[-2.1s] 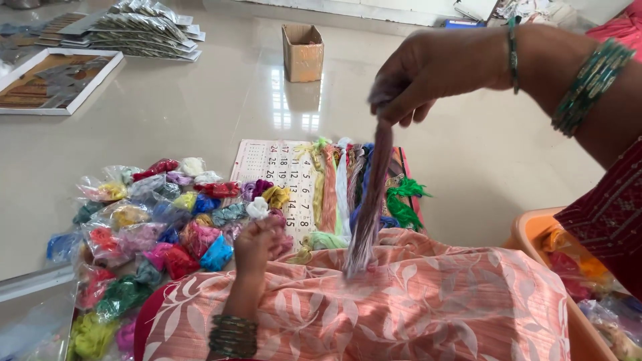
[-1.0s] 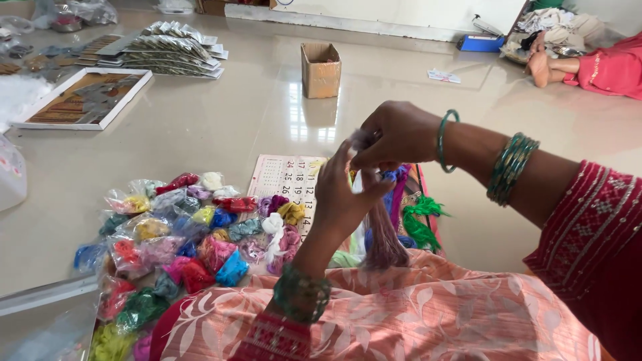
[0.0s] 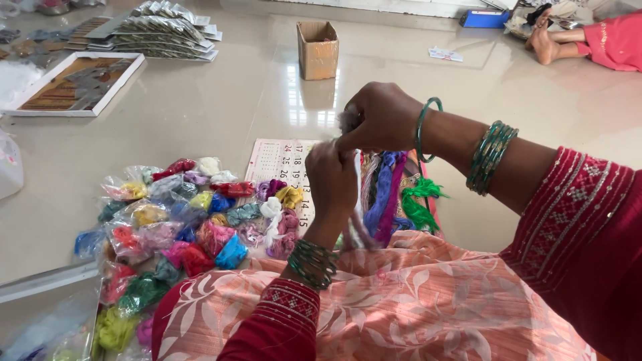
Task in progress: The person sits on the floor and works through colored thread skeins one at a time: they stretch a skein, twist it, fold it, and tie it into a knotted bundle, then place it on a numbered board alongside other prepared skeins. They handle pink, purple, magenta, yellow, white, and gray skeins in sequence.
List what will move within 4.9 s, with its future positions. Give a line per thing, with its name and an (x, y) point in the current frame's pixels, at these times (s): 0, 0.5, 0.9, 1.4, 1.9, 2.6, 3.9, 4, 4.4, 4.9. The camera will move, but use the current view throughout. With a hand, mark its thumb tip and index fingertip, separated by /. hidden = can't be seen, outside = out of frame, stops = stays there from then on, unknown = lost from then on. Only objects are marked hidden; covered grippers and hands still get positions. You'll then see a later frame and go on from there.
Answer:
mauve-gray thread skein: (347, 180) (339, 173) (357, 182) (340, 181) (322, 160) (343, 150) (334, 185) (328, 187) (311, 216) (329, 212)
left hand: (353, 147)/(347, 141) (315, 235)/(313, 236) (338, 229)/(308, 192) (343, 179)/(321, 131) (311, 189)/(308, 188) (321, 238)/(294, 199) (308, 216)/(315, 226) (292, 208)/(303, 219) (290, 189)/(307, 194) (310, 188)/(340, 214)
right hand: (342, 146)/(355, 141) (356, 116)/(370, 113) (354, 140)/(351, 131) (350, 145)/(338, 131) (350, 116)/(339, 98) (355, 106)/(347, 89) (392, 157)/(381, 150) (391, 171)/(383, 161) (333, 275)/(324, 252) (352, 202)/(354, 198)

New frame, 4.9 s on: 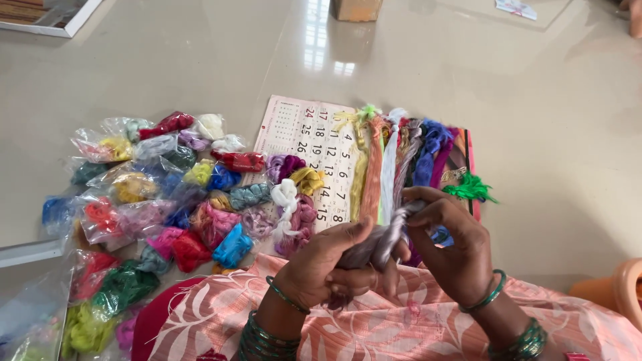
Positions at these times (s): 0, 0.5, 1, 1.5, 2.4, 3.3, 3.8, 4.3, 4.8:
mauve-gray thread skein: (379, 244) (372, 230) (375, 231) (388, 225) (401, 230) (399, 219) (398, 200) (389, 199) (419, 176)
left hand: (362, 216)/(399, 256) (360, 229)/(367, 246) (371, 238)/(387, 249) (384, 236)/(387, 206) (393, 235)/(398, 253) (367, 205)/(374, 219) (364, 214)/(384, 209) (388, 242)/(390, 188) (364, 237)/(360, 231)
right hand: (408, 227)/(414, 226) (406, 237)/(395, 222) (390, 258)/(377, 250) (405, 240)/(402, 232) (410, 232)/(401, 206) (446, 216)/(450, 190) (436, 197)/(429, 167) (431, 188)/(422, 162) (459, 170)/(461, 140)

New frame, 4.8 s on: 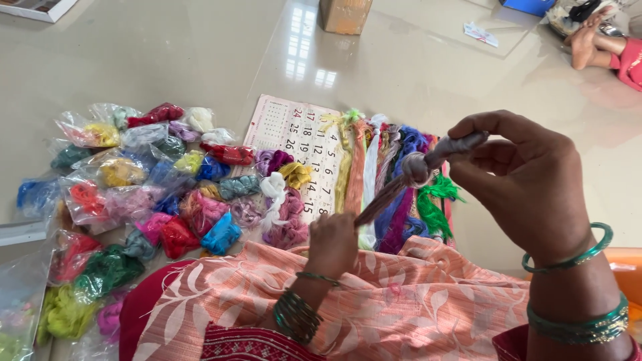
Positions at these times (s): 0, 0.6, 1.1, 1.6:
mauve-gray thread skein: (412, 171) (409, 209) (432, 205) (384, 242)
left hand: (355, 231)/(351, 226) (388, 229)/(394, 236) (349, 226)/(356, 248) (363, 200)/(384, 222)
right hand: (455, 160)/(457, 134) (466, 194)/(466, 179) (509, 201)/(506, 185) (413, 317)/(405, 305)

